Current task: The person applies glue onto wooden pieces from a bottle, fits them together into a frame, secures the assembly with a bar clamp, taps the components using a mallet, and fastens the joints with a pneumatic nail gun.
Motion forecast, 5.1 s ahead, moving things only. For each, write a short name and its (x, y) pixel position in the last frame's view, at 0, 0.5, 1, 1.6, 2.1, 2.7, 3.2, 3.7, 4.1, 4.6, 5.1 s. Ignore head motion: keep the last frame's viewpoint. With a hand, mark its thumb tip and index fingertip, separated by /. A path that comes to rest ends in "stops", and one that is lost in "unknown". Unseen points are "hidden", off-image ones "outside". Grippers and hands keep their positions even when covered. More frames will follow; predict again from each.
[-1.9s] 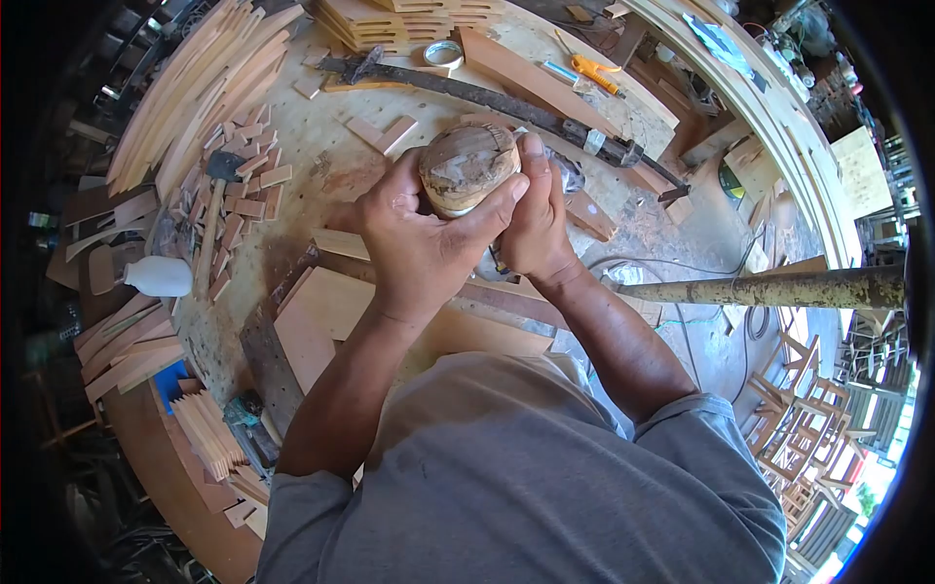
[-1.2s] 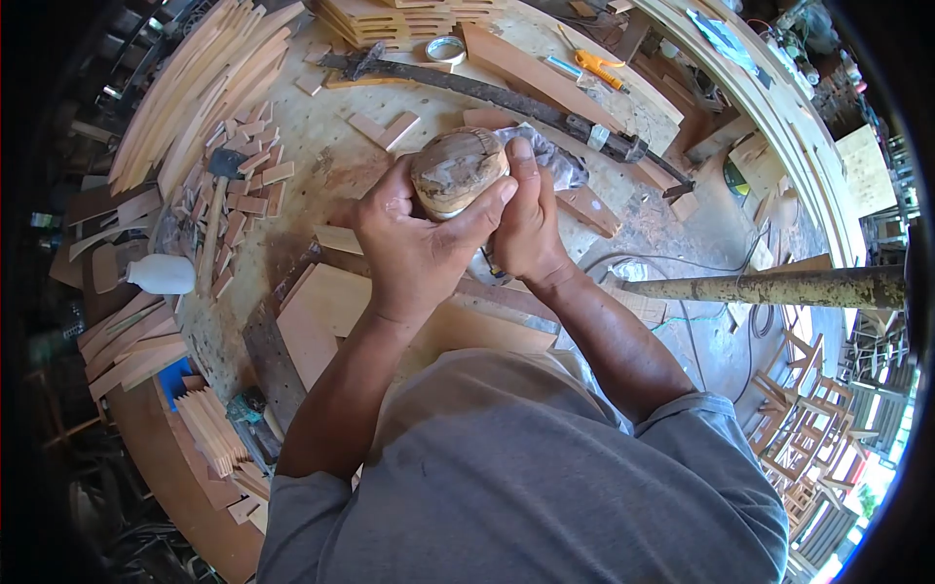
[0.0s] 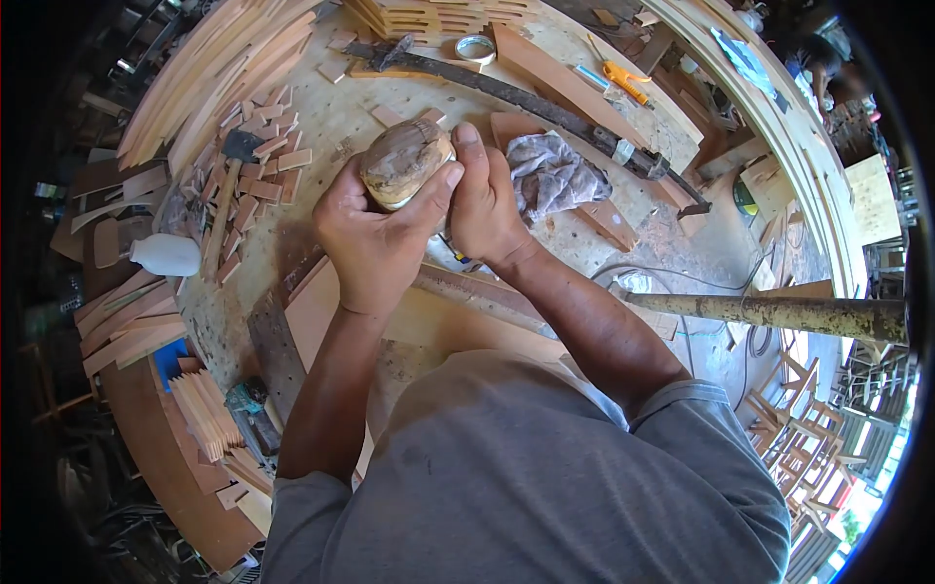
glue bottle with blue cap: (411, 169) (484, 191) (536, 267) (187, 316) (170, 411) (107, 468) (123, 465) (131, 465) (160, 425) (187, 372) (210, 334)
V-shaped wooden piece with tenon: (317, 304) (317, 304) (317, 304) (317, 304) (302, 342) (287, 430) (305, 423) (310, 420) (310, 434) (324, 443) (348, 450)
left hand: (445, 175)/(414, 161) (514, 198)/(484, 172) (545, 237)/(521, 204) (126, 331)/(139, 296) (133, 424)/(140, 399) (93, 357)/(90, 317) (112, 316)/(105, 280) (112, 395)/(98, 364) (116, 399)/(121, 368) (132, 323)/(152, 295) (156, 225)/(191, 193)
right hand: (462, 134)/(424, 171) (528, 157)/(486, 187) (599, 208)/(559, 218) (497, 319)/(499, 299) (383, 328)/(378, 268) (394, 384)/(391, 330) (402, 390)/(400, 336) (410, 385)/(402, 335) (412, 392)/(403, 343) (415, 408)/(409, 361) (422, 420)/(419, 378)

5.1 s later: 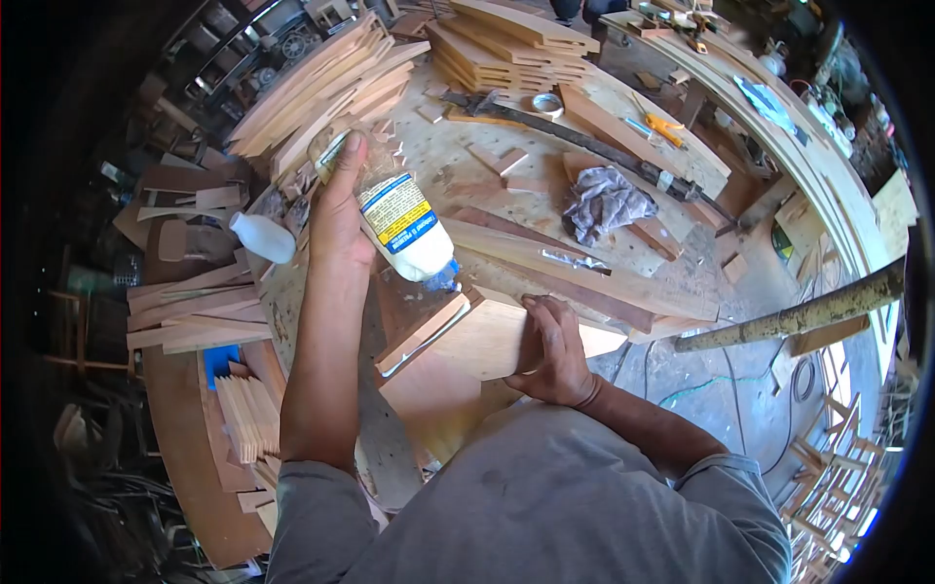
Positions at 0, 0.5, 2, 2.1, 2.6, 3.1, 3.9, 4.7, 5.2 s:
glue bottle with blue cap: (392, 209) (430, 180) (263, 325) (261, 323) (269, 327) stops
V-shaped wooden piece with tenon: (459, 355) (452, 353) (484, 334) stops
L-shaped wooden piece with mortise: (576, 269) (576, 269) (576, 269) (575, 270) (580, 273) (608, 306) (485, 256) (428, 228) (406, 241)
left hand: (353, 141)/(373, 139) (405, 107)/(412, 108) (299, 320)/(292, 318) (298, 318)/(290, 310) (511, 273)/(513, 240) (522, 290)/(533, 273) (374, 306)/(368, 275) (368, 286)/(354, 255) (361, 278)/(345, 252)
right hand: (512, 367)/(526, 301) (513, 368)/(523, 299) (654, 311)/(658, 301) (719, 310)/(720, 312) (704, 311)/(686, 318) (756, 340)/(744, 326) (607, 190)/(579, 169) (483, 171)/(482, 166) (432, 222)/(419, 196)

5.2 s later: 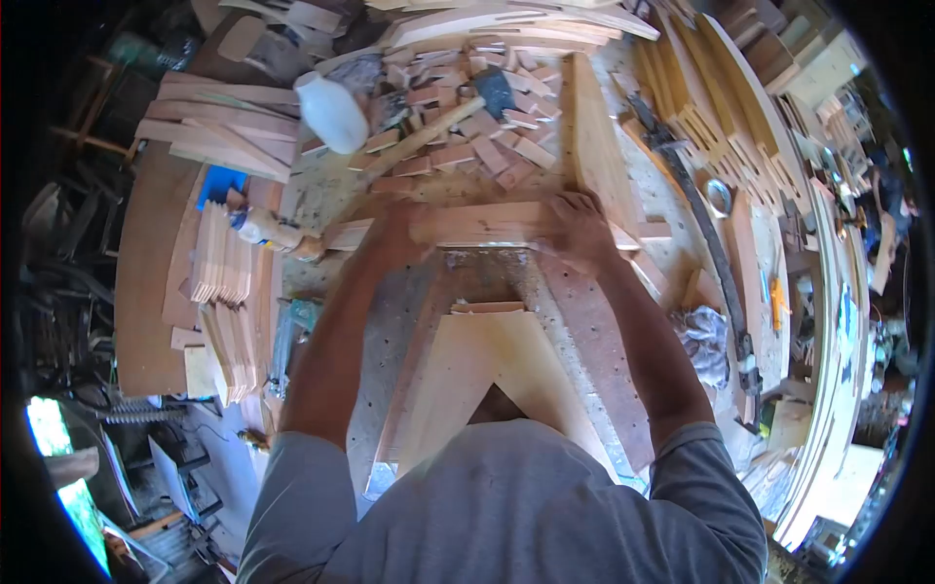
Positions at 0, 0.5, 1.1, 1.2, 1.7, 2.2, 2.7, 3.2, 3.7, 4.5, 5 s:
glue bottle with blue cap: (273, 231) (264, 192) (306, 168) stops
V-shaped wooden piece with tenon: (492, 346) (492, 346) (492, 346) (492, 346) (490, 301) (488, 277) (484, 262) (487, 271) (480, 274) (489, 288) (489, 288)
L-shaped wooden piece with mortise: (494, 223) (484, 228) (493, 228) (492, 226) (490, 226) (493, 225) (509, 226) (519, 223) stops
crumpled gray rag: (703, 345) (703, 345) (703, 345) (703, 345) (703, 345) (703, 345) (703, 345) (699, 352) (636, 324) (622, 332) (622, 332)
long metal bar clamp: (711, 241) (711, 241) (711, 241) (711, 241) (711, 241) (711, 241) (711, 241) (711, 241) (711, 241) (720, 271) (610, 285)
left hand: (422, 238)/(422, 201) (287, 186)/(272, 190) (345, 205)/(299, 198) (414, 290)/(375, 253) (477, 353)/(467, 319) (478, 319)/(475, 289) (482, 313)/(476, 286) (483, 316)/(480, 294) (474, 309)/(478, 287) (558, 478)/(556, 465) (569, 547)/(566, 532)
right hand: (542, 242)/(548, 202) (539, 248)/(548, 203) (542, 247)/(548, 201) (542, 249)/(548, 203) (544, 246)/(547, 202) (545, 240)/(548, 204) (551, 255)/(556, 220) (713, 385)/(733, 371) (694, 341)/(704, 322) (734, 339)/(734, 338) (616, 390)/(612, 393)

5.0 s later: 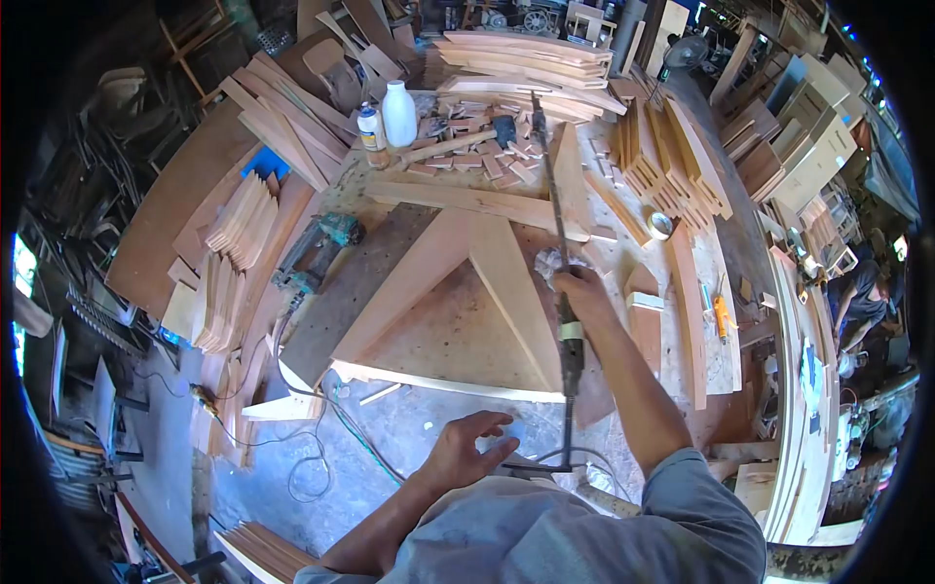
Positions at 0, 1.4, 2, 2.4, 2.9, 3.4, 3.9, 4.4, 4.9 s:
long metal bar clamp: (564, 263) (443, 308) (440, 297) (443, 302) (441, 312) (439, 314) (429, 326) stops
pointed wooden clamping block: (644, 317) (642, 318) (468, 344) (454, 317) stops
left hand: (509, 445)/(508, 421) (432, 429)/(423, 434) (421, 426)/(413, 434) (425, 427)/(416, 433) (426, 430)/(422, 435) (440, 434)/(438, 431) (435, 465)/(417, 454) (416, 489)/(406, 480) (403, 487)/(394, 480)
right hand: (556, 280)/(553, 288) (635, 338)/(655, 341) (461, 367)/(491, 352) (437, 332)/(470, 321) (454, 344)/(473, 320) (447, 365)/(428, 359) (453, 374)/(439, 370) (453, 381)/(438, 369) (451, 385)/(441, 373)

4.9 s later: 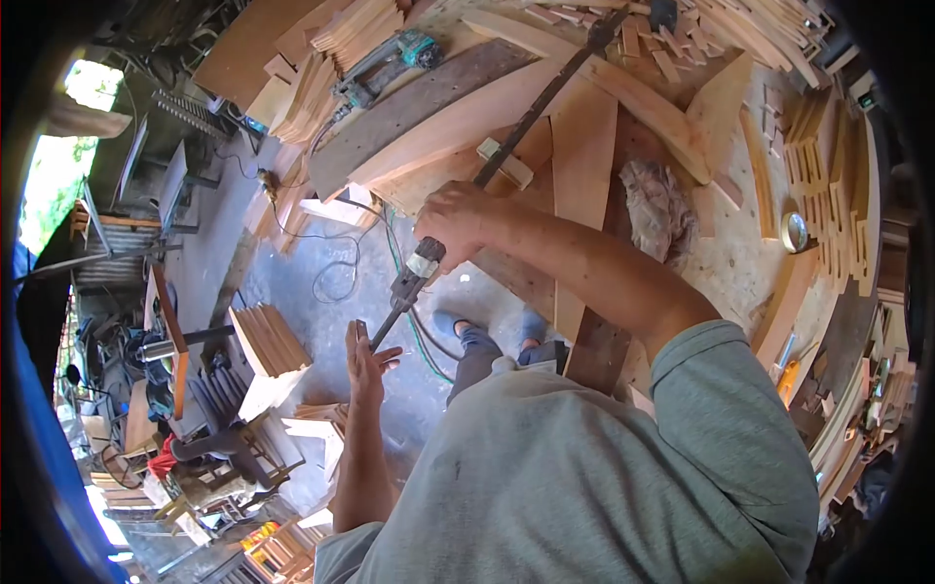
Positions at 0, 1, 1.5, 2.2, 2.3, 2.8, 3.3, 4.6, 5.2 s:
long metal bar clamp: (482, 178) (473, 182) (487, 172) (490, 178) stops
left hand: (360, 336)/(361, 323) (364, 342)/(368, 335) (316, 321)/(329, 323) (377, 378)/(385, 370) (382, 382)/(387, 372) (372, 358)/(390, 364) (367, 343)/(387, 341) (336, 321)/(339, 323) (326, 356)/(343, 358)
right hand: (447, 258)/(442, 239) (431, 265)/(428, 258) (434, 263)/(431, 258) (431, 262)/(430, 259) (430, 261)/(429, 258) (436, 267)/(431, 260) (434, 272)/(427, 264) stops

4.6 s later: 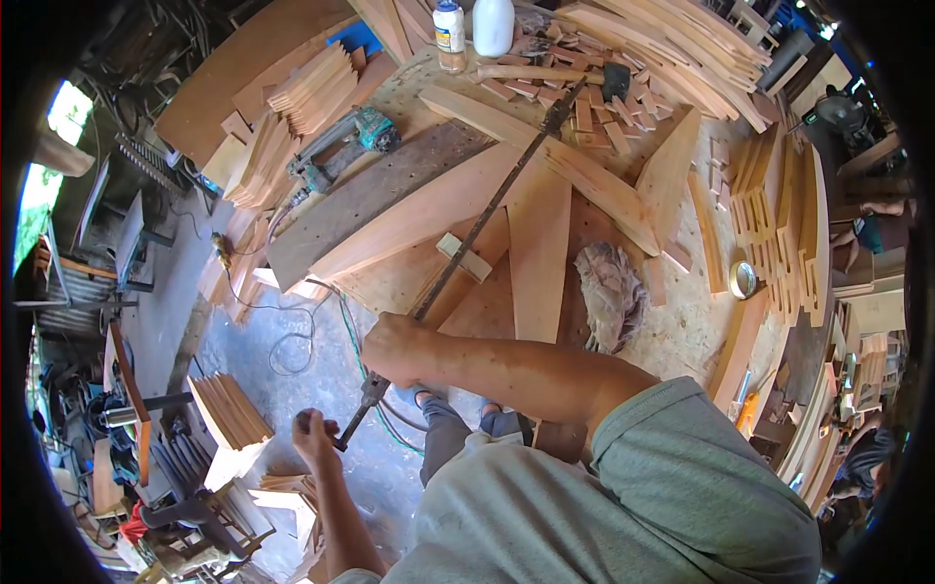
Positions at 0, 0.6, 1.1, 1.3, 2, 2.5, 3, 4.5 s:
crumpled gray rag: (611, 295) (611, 295) (611, 295) (611, 295) (611, 295) (611, 295) (611, 295) (579, 210)
long metal bar clamp: (454, 261) (454, 266) (448, 267) (448, 270) (458, 271) (451, 257) (469, 241) (469, 241)
left hand: (307, 414)/(311, 415) (303, 450)/(321, 451) (318, 450)/(326, 445) (335, 453)/(342, 448) (357, 454)/(357, 447) (348, 455)/(333, 443) (342, 319)/(342, 292) (557, 174)/(561, 163)
right hand: (401, 368)/(393, 360) (404, 369)/(398, 361) (404, 373)/(399, 360) (406, 375)/(401, 362) (401, 376)/(398, 363) (398, 372)/(379, 355) (577, 217)/(595, 189) (640, 193)/(669, 180)

